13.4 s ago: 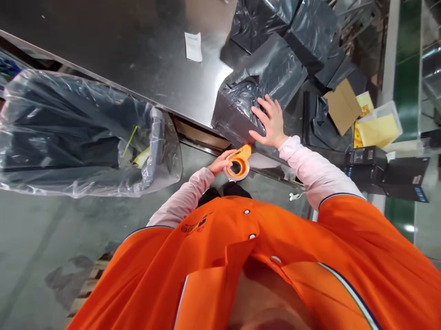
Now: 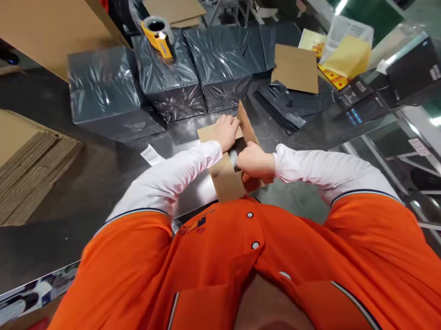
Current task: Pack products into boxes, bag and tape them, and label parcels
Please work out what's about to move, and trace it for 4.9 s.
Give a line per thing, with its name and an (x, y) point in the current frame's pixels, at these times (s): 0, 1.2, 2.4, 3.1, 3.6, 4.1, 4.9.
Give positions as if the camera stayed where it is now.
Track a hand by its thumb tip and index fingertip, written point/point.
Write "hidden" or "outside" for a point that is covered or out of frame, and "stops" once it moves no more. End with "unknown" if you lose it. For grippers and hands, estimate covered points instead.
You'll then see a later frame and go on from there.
orange tape dispenser: hidden (159, 203) (157, 198) (194, 97) (263, 117) (220, 146) hidden
small brown cardboard box: (231, 156) (229, 148) (229, 142) (228, 152) (229, 152) (237, 150) (223, 154)
left hand: (234, 126)/(234, 125) (205, 176)/(209, 166) (168, 189)/(147, 191) (206, 99)/(191, 81) (271, 118)/(260, 125) (232, 142)/(224, 131) unknown
right hand: (242, 179)/(248, 173) (197, 192)/(191, 159) (207, 179)/(201, 156) (190, 194)/(187, 162) (185, 171)/(180, 159) (190, 193)/(189, 176) (230, 117)/(243, 124)

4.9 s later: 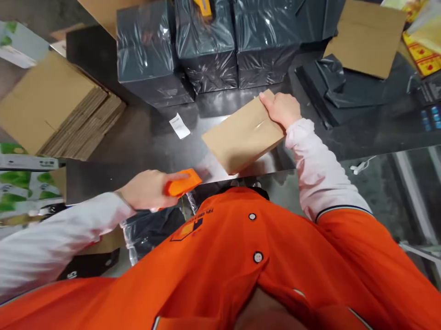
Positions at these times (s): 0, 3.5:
small brown cardboard box: (245, 134) (353, 114)
right hand: (261, 94)/(275, 104) outside

